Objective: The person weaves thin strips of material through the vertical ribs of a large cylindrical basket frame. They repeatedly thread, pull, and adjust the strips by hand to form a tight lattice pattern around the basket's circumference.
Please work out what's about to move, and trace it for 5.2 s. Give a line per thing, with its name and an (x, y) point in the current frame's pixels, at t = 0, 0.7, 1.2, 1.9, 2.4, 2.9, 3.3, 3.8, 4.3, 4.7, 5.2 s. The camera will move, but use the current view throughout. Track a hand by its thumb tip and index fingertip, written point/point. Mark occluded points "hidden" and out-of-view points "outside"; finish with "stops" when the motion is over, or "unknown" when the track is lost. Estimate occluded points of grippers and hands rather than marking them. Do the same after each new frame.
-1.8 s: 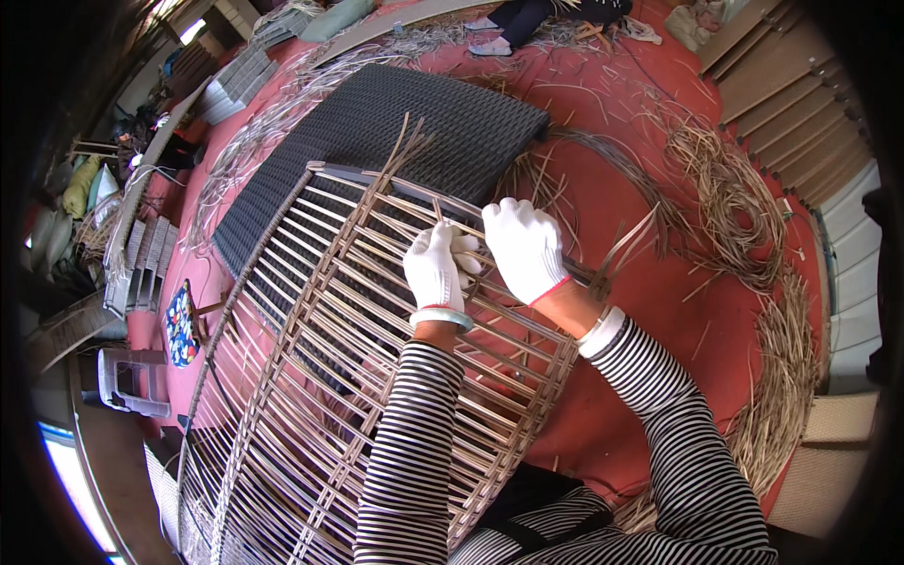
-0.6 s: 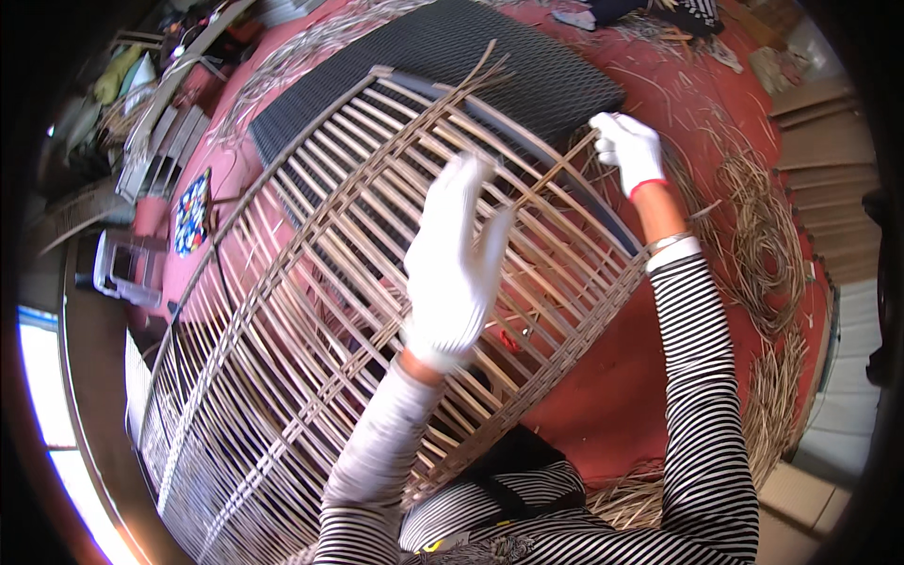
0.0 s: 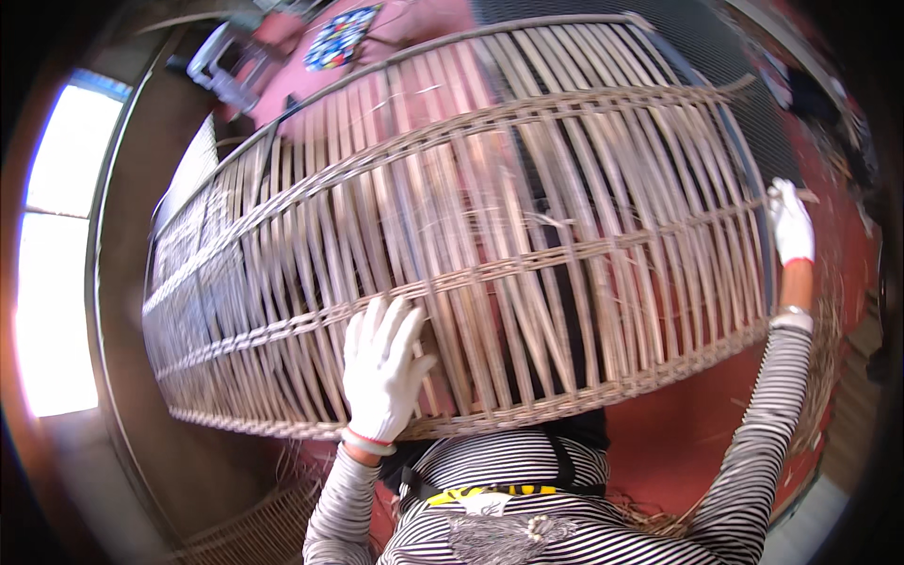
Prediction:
thin brown weaving strip: (381, 297) (454, 273) (469, 261) (457, 260) (463, 256) (473, 250) (451, 240) (489, 246) (484, 231) (453, 227) (492, 229)
thin brown weaving strip: (388, 304) (467, 283) (471, 279) (481, 283) stops
left hand: (422, 363)/(414, 315) (422, 337)/(413, 286) (399, 292)/(399, 274) (397, 273)/(392, 261) (394, 267)/(392, 247) (411, 256)/(411, 240) (412, 252)/(416, 240) (424, 254)/(424, 249) (422, 243)/(422, 236) stops
right hand: (788, 182)/(773, 176) (771, 176)/(762, 178) (769, 184)/(761, 180) (686, 232)/(682, 218) (692, 233)/(692, 217) (678, 226)/(684, 228) (686, 253)/(689, 251) (763, 166)/(757, 172) (770, 179)/(764, 171) (804, 194)/(802, 176) (802, 161)/(794, 152)

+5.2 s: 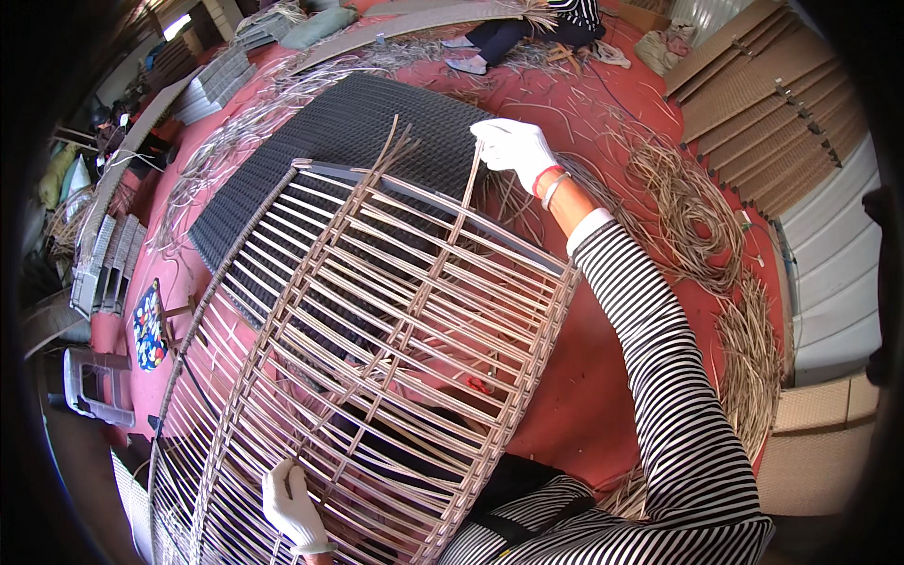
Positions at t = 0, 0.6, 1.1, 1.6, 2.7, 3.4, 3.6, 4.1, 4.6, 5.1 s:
thin brown weaving strip: (304, 446) (304, 445) (304, 445) (303, 448) (301, 448) (272, 546) (280, 548) (243, 522) (269, 449) (254, 426)
left hand: (292, 473)/(289, 467) (292, 470)/(289, 465) (296, 470)/(292, 465) (297, 468)/(291, 464) (293, 470)/(291, 467) outside outside (213, 559)/(212, 557) outside (207, 552)/(212, 555)
right hand: (482, 129)/(472, 128) (496, 132)/(499, 134) (487, 145)/(484, 149) (443, 308)/(433, 295) (455, 179)/(455, 187) (478, 132)/(466, 143) (480, 127)/(468, 144) (459, 108)/(451, 123) (416, 142)/(411, 152) (406, 145)/(401, 158)

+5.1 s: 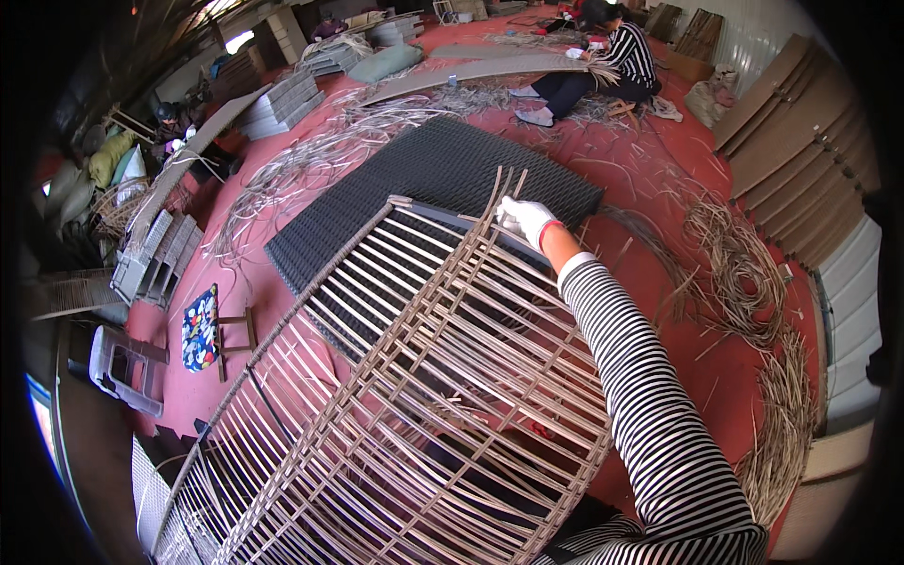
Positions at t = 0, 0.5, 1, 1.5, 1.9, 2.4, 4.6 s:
thin brown weaving strip: (325, 449) (313, 464) (314, 504) (300, 489) (291, 476) (280, 498) (273, 421)
thin brown weaving strip: (403, 523) (403, 523) (403, 523) (403, 523) (403, 523) (403, 523) outside
left hand: (228, 559)/(232, 562) outside (330, 554)/(320, 543) (302, 500)/(300, 497) (370, 412)/(355, 396) (326, 504)/(317, 495) outside
right hand: (500, 195)/(493, 207) (499, 193)/(496, 206) (428, 385)/(426, 383) (416, 370)/(411, 364) (427, 293)/(426, 287) (376, 401)/(381, 390) (424, 530)/(412, 515)

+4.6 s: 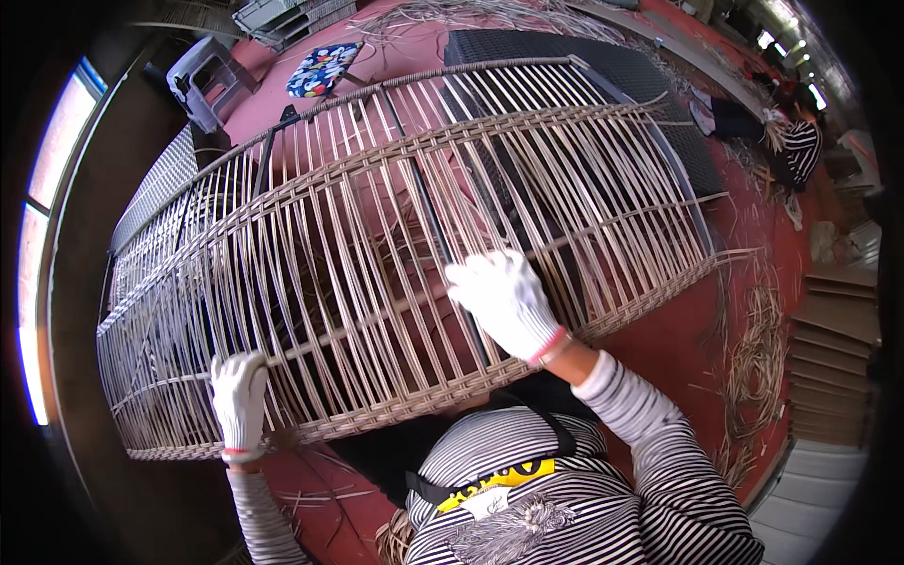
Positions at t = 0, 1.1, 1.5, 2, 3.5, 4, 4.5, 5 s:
large ribbed wicker frame: (332, 233) (332, 233) (332, 233) (332, 233) (332, 233) (332, 233) (332, 233) (323, 216)
thin brown weaving strip: (346, 331) (465, 348) (458, 341) (475, 343) (510, 332) (466, 350) (384, 380) (399, 371)
left hand: (260, 371)/(259, 356) (335, 432)/(310, 391) (331, 427)/(312, 395) (337, 429)/(313, 390) (472, 374)/(471, 333) (468, 388)/(456, 340) (366, 419)/(346, 380) (474, 327)/(462, 307)
right hand: (457, 298)/(459, 277) (669, 156)/(673, 172) (711, 235)/(706, 238) (743, 240)/(746, 244) (643, 246)/(650, 236) (671, 246)/(677, 227) (649, 265)/(655, 234) (634, 238)/(598, 205)

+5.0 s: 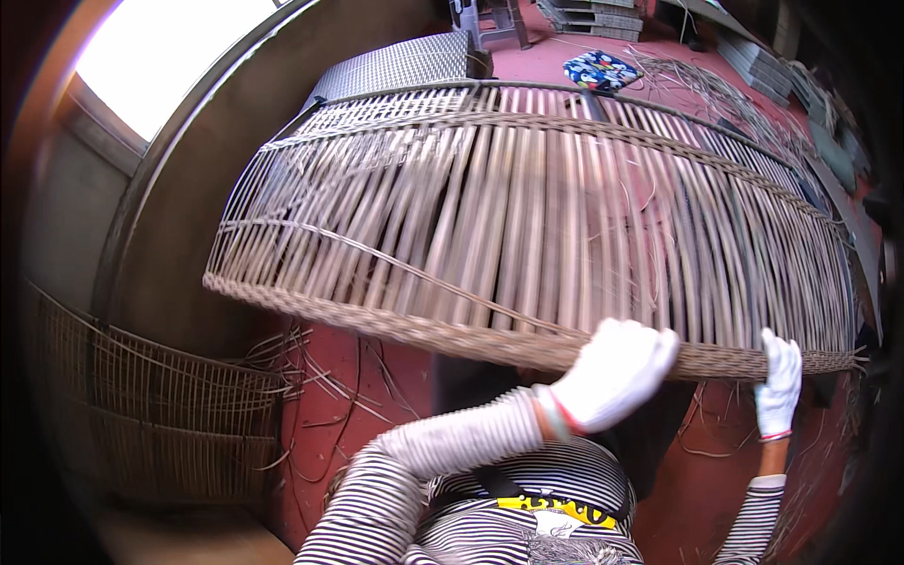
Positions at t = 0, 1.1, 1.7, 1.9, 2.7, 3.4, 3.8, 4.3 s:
large ribbed wicker frame: (565, 191) (507, 218) stops
thin brown weaving strip: (572, 131) (572, 131) (572, 131) (572, 131) (572, 131) (558, 181) (566, 169) (568, 162)
thin brown weaving strip: (579, 338) (579, 338) (557, 383) (555, 384) (545, 379) (560, 384) (454, 376) (387, 380)
left hand: (648, 364)/(652, 343) (407, 363)/(392, 317) (248, 299)/(256, 312) (251, 293)/(261, 294) (239, 313)/(245, 310) (233, 355)/(239, 356) (244, 373)/(250, 369) (237, 381)/(240, 376)
right hand: (769, 378)/(766, 334) (581, 400)/(610, 366) (588, 386)/(595, 383) (589, 383)/(596, 378) (592, 382)/(598, 374) (517, 304)/(508, 285) (267, 341)/(268, 335) (280, 344)/(288, 338)

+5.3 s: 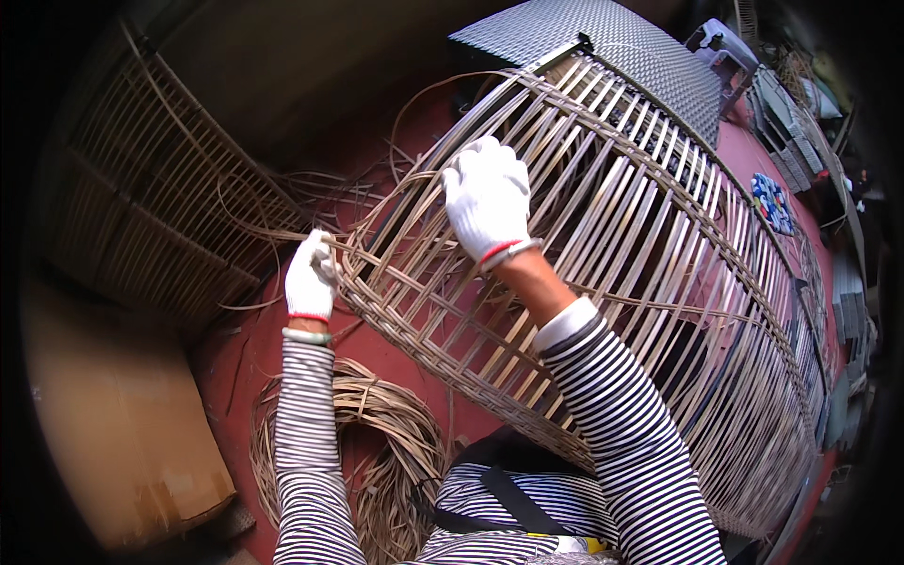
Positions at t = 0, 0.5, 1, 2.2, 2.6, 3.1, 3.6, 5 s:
thin brown weaving strip: (593, 431) (603, 439) (598, 435) (650, 470) (659, 475) (657, 474) (665, 478) (622, 453)
left hand: (311, 231)/(319, 233) (297, 225)/(318, 213) (276, 191)/(288, 194) (394, 333)/(414, 285) (344, 230)/(364, 209) (349, 238)/(355, 233) (349, 237)/(354, 203) (535, 432)/(576, 409)
right hand: (445, 174)/(457, 175) (499, 283)/(512, 245) (507, 430)/(539, 400) (638, 493)/(677, 468) (639, 489)/(679, 467) (638, 481)/(685, 463) (638, 488)/(681, 470) (585, 465)/(619, 442)

